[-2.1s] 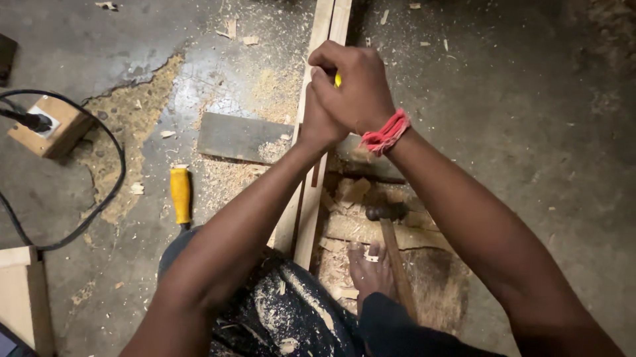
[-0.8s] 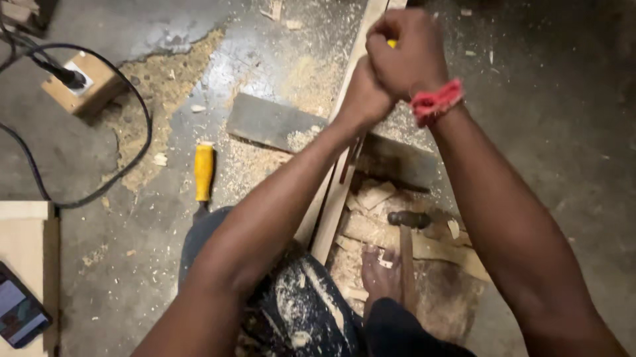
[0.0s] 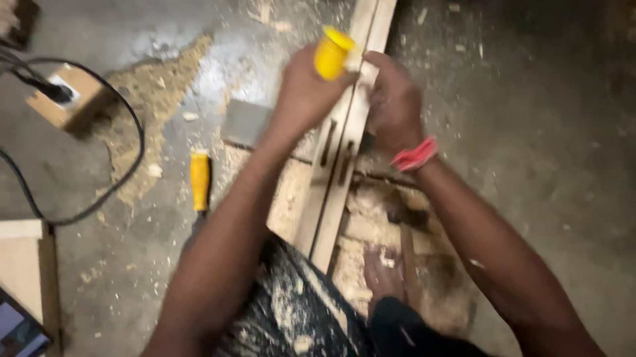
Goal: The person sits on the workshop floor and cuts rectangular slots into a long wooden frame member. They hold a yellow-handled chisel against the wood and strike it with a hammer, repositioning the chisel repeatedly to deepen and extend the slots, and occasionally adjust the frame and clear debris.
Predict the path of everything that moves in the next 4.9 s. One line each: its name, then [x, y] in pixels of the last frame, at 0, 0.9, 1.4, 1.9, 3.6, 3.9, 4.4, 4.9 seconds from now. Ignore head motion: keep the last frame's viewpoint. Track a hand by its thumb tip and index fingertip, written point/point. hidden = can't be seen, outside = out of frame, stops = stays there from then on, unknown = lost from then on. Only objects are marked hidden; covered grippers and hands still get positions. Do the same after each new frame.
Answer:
narrow yellow-handled chisel: [333, 60] [528, 221] [507, 207] [517, 209] stops
pair of long slotted wooden frame members: [338, 154] [343, 122] [348, 97] [347, 109] [289, 220] [315, 195] [320, 211] [309, 241]
left hand: [361, 64]/[342, 41] [377, 186]/[364, 130] [340, 110]/[304, 63] unknown
right hand: [363, 86]/[360, 68] [520, 217]/[511, 221] [495, 188]/[512, 186] [335, 184]/[303, 180] unknown

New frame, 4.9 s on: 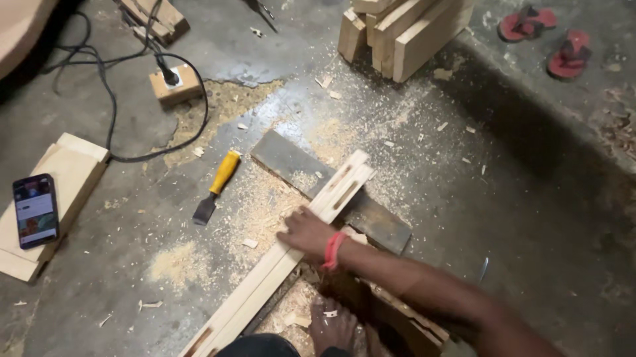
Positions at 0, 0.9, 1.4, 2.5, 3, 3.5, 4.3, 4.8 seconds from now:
narrow yellow-handled chisel: [484, 272] [484, 272] [473, 300] [312, 156] [312, 162] [346, 190] [333, 178] [340, 181]
pair of long slotted wooden frame members: [278, 260] [313, 235] stops
wooden-handled hammer: [373, 339] [373, 339] [373, 339] [372, 302] [374, 312] [375, 310] [460, 317] [450, 222]
right hand: [302, 243]/[287, 235] [296, 273]/[284, 219] [445, 296]/[480, 292] [361, 297]/[377, 289] [363, 316]/[389, 305] [365, 316]/[389, 305] [436, 288]/[439, 283] [386, 270]/[391, 256]

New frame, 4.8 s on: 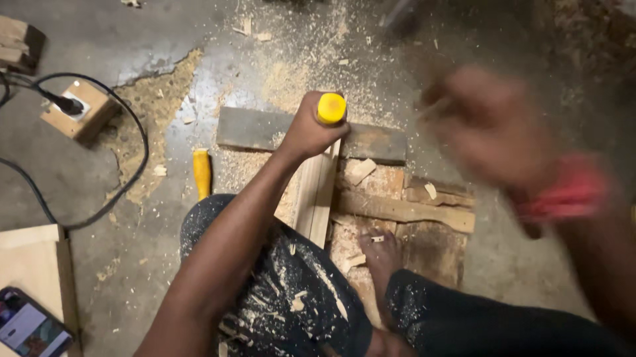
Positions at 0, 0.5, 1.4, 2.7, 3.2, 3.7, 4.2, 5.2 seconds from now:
narrow yellow-handled chisel: [331, 110] [333, 114] [334, 112] [323, 120] [332, 90] [329, 121] [289, 111] [307, 98]
wooden-handled hammer: [447, 94] [370, 113] [471, 90] [386, 161] [370, 199] [371, 203] [375, 199] [376, 199]
left hand: [347, 125]/[339, 118] [348, 125]/[341, 119] [351, 127]/[341, 119] [336, 146]/[294, 101] [356, 100]/[342, 96] [351, 116]/[340, 124] [315, 108]/[308, 108] [331, 102]/[321, 108]
right hand: [414, 168]/[411, 155] [407, 144]/[402, 120] [397, 160]/[394, 148] [389, 187]/[395, 188] [371, 222]/[377, 222] stops

